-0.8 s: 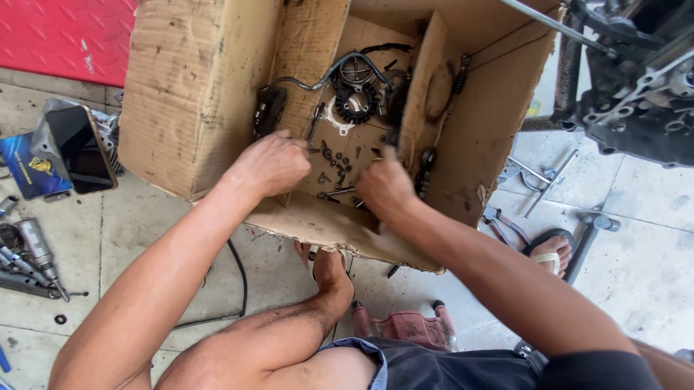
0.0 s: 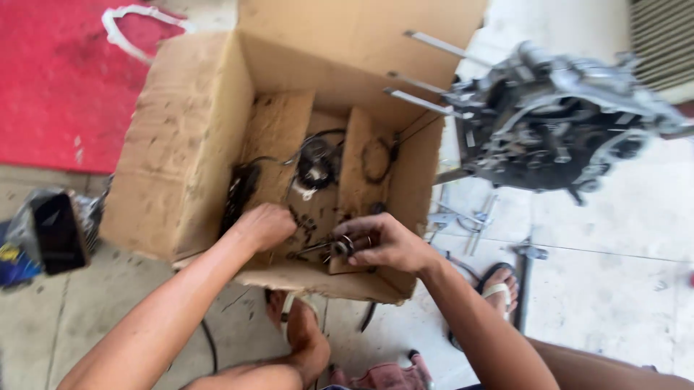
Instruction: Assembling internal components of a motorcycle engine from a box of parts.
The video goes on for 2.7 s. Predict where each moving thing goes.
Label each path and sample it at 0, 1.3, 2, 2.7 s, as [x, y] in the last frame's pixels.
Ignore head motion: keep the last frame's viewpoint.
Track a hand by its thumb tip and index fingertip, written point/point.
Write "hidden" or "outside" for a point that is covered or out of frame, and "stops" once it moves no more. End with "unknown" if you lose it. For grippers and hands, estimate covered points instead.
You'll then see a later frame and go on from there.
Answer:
dark metal engine part with spring: [342, 246] [559, 198] [517, 171] [515, 174]
left hand: [281, 226]/[280, 233] [387, 247]/[386, 254] [409, 229]/[410, 237] [465, 201]/[467, 193]
right hand: [354, 265]/[340, 236] [530, 207]/[553, 192] [501, 192]/[524, 167] [507, 194]/[532, 172]

